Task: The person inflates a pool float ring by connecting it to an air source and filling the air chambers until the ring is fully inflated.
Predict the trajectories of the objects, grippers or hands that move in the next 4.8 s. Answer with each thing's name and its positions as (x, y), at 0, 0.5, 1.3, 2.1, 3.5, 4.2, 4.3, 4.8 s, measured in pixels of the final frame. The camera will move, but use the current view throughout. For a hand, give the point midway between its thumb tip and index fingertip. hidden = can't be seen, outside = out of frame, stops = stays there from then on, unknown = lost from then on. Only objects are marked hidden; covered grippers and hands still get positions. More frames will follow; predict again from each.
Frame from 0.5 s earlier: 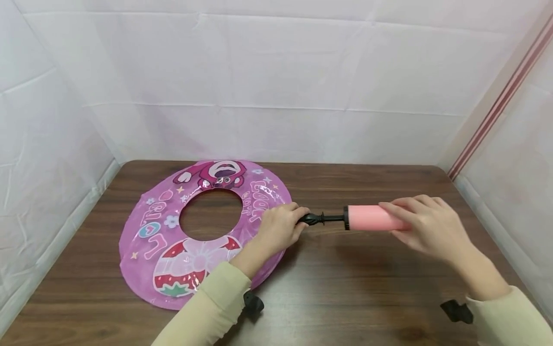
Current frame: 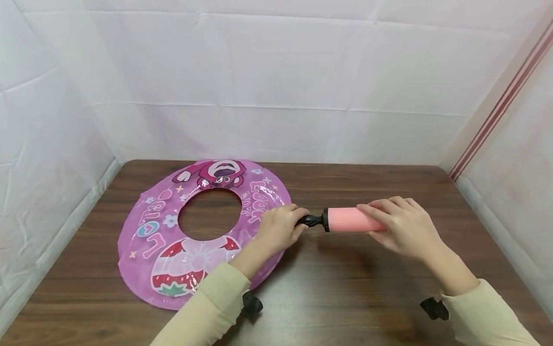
pink hand air pump: (347, 219) (389, 219) (345, 218) (377, 222) (367, 222) (353, 218) (360, 220) (391, 218)
right hand: (355, 218) (405, 218) (354, 218) (391, 220) (380, 220) (359, 217) (368, 219) (405, 216)

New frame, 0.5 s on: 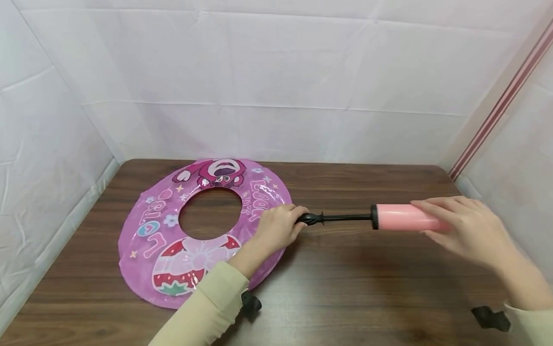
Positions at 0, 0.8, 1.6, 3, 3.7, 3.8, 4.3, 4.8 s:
pink hand air pump: (389, 217) (345, 217) (377, 220) (367, 220) (353, 217) (360, 219) (392, 216) (344, 214)
right hand: (405, 215) (354, 216) (391, 218) (380, 218) (360, 215) (368, 217) (405, 214) (354, 211)

